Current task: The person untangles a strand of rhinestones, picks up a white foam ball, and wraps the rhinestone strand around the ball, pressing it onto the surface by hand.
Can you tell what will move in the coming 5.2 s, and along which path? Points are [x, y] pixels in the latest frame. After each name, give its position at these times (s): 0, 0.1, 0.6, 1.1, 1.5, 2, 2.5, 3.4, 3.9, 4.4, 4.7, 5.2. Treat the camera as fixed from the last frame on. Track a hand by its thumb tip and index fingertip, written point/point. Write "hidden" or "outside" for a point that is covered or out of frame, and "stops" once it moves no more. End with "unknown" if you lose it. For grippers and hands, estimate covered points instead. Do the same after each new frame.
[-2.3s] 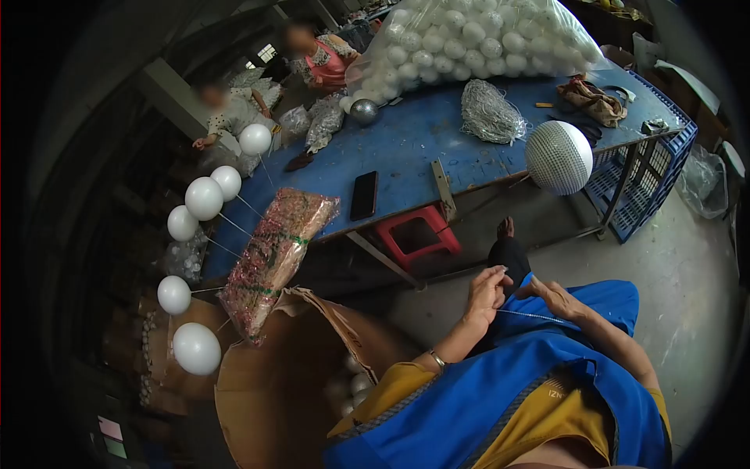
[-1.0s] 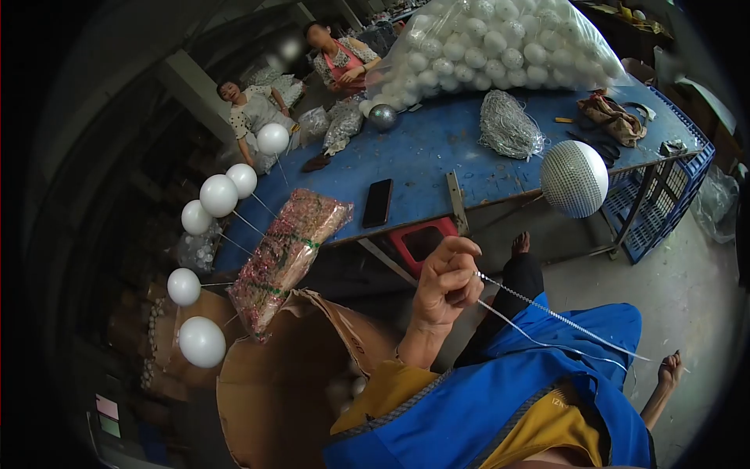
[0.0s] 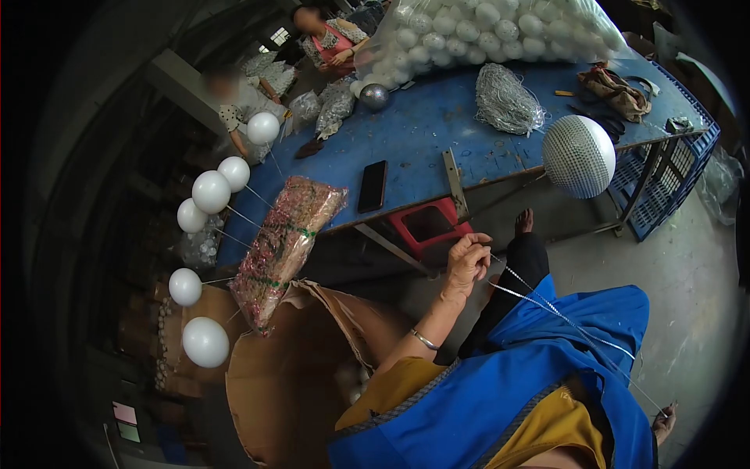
silver rhinestone strand: [551, 307] [551, 309] [632, 353] [614, 331] [570, 302] [533, 266] [528, 272] [569, 289] [561, 280] [568, 283] [607, 236] [615, 225]
left hand: [488, 248]/[488, 240] [481, 243]/[481, 235] [632, 333]/[648, 316] [600, 340]/[616, 290] [560, 300]/[563, 300] [535, 265]/[527, 275] [526, 270]/[522, 279] [569, 287]/[559, 296] [557, 281]/[553, 286] [565, 280]/[560, 282] [576, 242]/[576, 243] [592, 211]/[588, 205]
right hand: [678, 349]/[680, 345] [680, 347]/[682, 340] [692, 361]/[701, 347] [614, 325]/[626, 293] [573, 318]/[568, 314] [537, 273]/[535, 282] [533, 280]/[534, 289] [575, 294]/[573, 302] [566, 285]/[566, 292] [576, 287]/[572, 295] [613, 240]/[604, 249] [620, 232]/[610, 238]

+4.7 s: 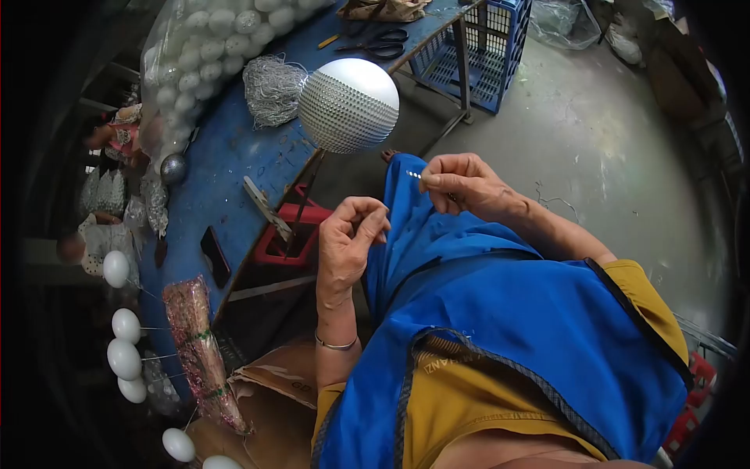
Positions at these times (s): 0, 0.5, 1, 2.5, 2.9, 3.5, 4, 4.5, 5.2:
silver rhinestone strand: [416, 176] [426, 150] [430, 123] [371, 96] [380, 98] [398, 108] [390, 105] [389, 103] [393, 95]
left hand: [381, 210]/[384, 208] [384, 160]/[377, 156] [379, 114]/[324, 84] [363, 90]/[309, 78] [354, 81]/[308, 74] [345, 77]/[307, 66] [331, 75]/[308, 63] [320, 75]/[314, 66] [356, 91]/[335, 65]
right hand: [426, 176]/[423, 191] [435, 155]/[430, 166] [442, 122]/[436, 134] [376, 93]/[373, 107] [394, 95]/[402, 118] [412, 110]/[414, 133] [406, 104]/[409, 127] [399, 101]/[405, 123] [406, 94]/[407, 117]

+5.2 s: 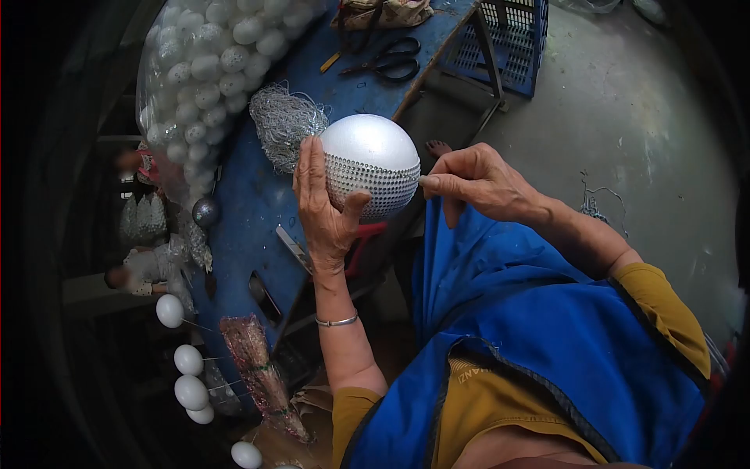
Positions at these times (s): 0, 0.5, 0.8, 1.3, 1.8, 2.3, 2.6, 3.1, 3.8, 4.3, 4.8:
white foam ball half covered in rhinestones: [366, 168] [368, 165] [369, 166] [374, 165] [377, 167] [380, 168] [385, 171] [383, 171] stops
silver rhinestone strand: [410, 179] [413, 177] [415, 178] [419, 181] [425, 180] [430, 185] [440, 188] [435, 197] [433, 199] [436, 199] [434, 205]
left hand: [365, 178]/[334, 140] [379, 178]/[340, 135] [373, 176]/[339, 137] [371, 172]/[344, 135] [378, 170]/[350, 132] [385, 177]/[352, 135] [389, 180]/[358, 138] [385, 189]/[349, 139] [381, 186]/[359, 144] [385, 191]/[352, 139] [387, 191]/[352, 139]
right hand: [425, 182]/[432, 200] [431, 182]/[436, 200] [432, 182]/[436, 200] [434, 185]/[435, 206] [442, 184]/[441, 204] [448, 196]/[447, 216] [454, 199]/[453, 218] [450, 208]/[446, 225] [456, 216]/[456, 226] [455, 212]/[456, 217] [455, 216]/[452, 234]

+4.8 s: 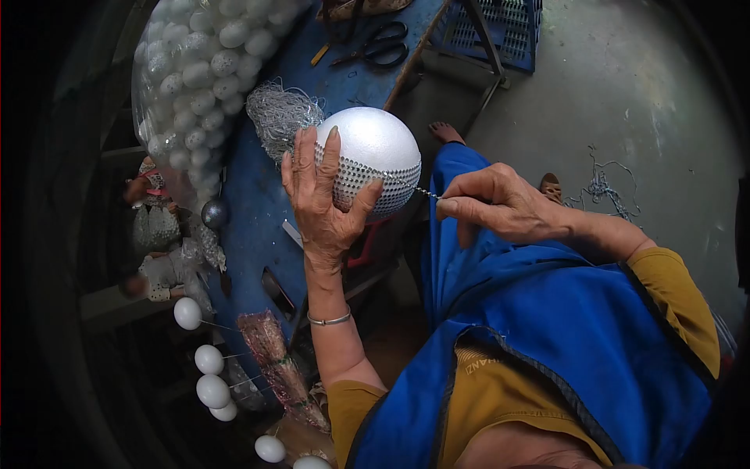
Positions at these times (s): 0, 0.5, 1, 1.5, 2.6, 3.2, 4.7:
silver rhinestone strand: [424, 192] [415, 197] [420, 189] [413, 189] [414, 178] [419, 171] [430, 159]
left hand: [377, 182]/[337, 132] [377, 185]/[322, 133] [370, 184]/[331, 139] [356, 183]/[320, 144] [360, 176]/[313, 132] [351, 176]/[311, 131] [353, 162]/[328, 129]
right hand: [446, 203]/[447, 221] [433, 211]/[431, 226] [439, 201]/[439, 217] [437, 203]/[440, 223] [434, 188]/[434, 204] [439, 180]/[442, 196] [457, 167]/[462, 189]

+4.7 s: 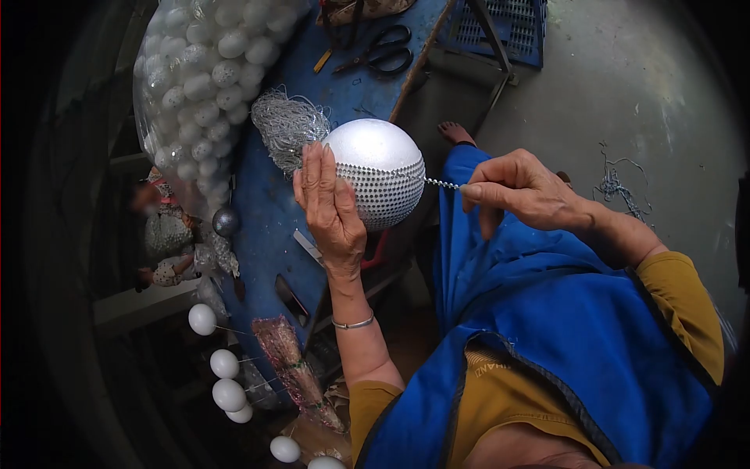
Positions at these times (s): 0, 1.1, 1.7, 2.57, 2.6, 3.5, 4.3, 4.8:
silver rhinestone strand: [438, 183] [449, 195] [448, 201] [447, 206] [446, 206] [441, 217] [433, 227] [422, 233]
left hand: [359, 184]/[332, 149] [354, 178]/[333, 144] [364, 178]/[347, 141] [383, 188]/[354, 143] [384, 189]/[355, 144] [356, 192]/[336, 152] [361, 199]/[333, 155] [367, 202]/[330, 154]
right hand: [466, 192]/[471, 212] [480, 212]/[481, 232] [478, 218]/[479, 242] [468, 220]/[474, 244] [468, 219]/[473, 243] [463, 232]/[469, 253] [457, 243]/[464, 263] [444, 251]/[450, 270]

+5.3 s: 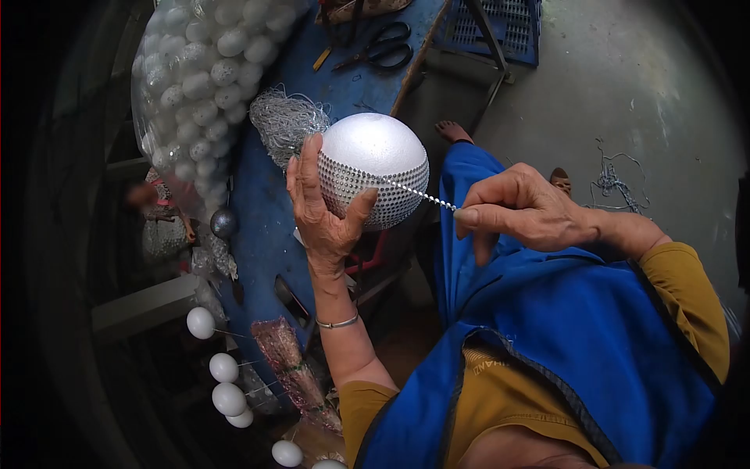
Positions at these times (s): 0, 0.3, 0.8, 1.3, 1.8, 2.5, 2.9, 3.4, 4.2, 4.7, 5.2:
white foam ball half covered in rhinestones: [371, 171] [371, 170] [373, 167] [370, 168] [369, 169] [370, 166] [367, 165] [369, 164] [372, 161] [377, 160] [380, 159]
silver rhinestone strand: [428, 197] [418, 203] [425, 194] [416, 202] [421, 210] [442, 180] [439, 172] [444, 181] [451, 170] [458, 167] [452, 166]
left hand: [377, 191]/[323, 139] [375, 186]/[328, 139] [362, 182]/[330, 142] [368, 183]/[331, 139] [371, 185]/[332, 140] [348, 176]/[330, 141] [350, 178]/[318, 140] [375, 177]/[331, 132] [363, 169]/[335, 136] [374, 166]/[341, 131] [385, 168]/[343, 125]
right hand: [461, 217]/[464, 239] [451, 228]/[457, 249] [456, 211]/[456, 232] [442, 227]/[446, 249] [448, 233]/[452, 254] [474, 192]/[474, 213] [469, 181]/[469, 201] [473, 193]/[478, 217] [480, 177]/[483, 206] [489, 174]/[491, 201] [481, 176]/[484, 203]

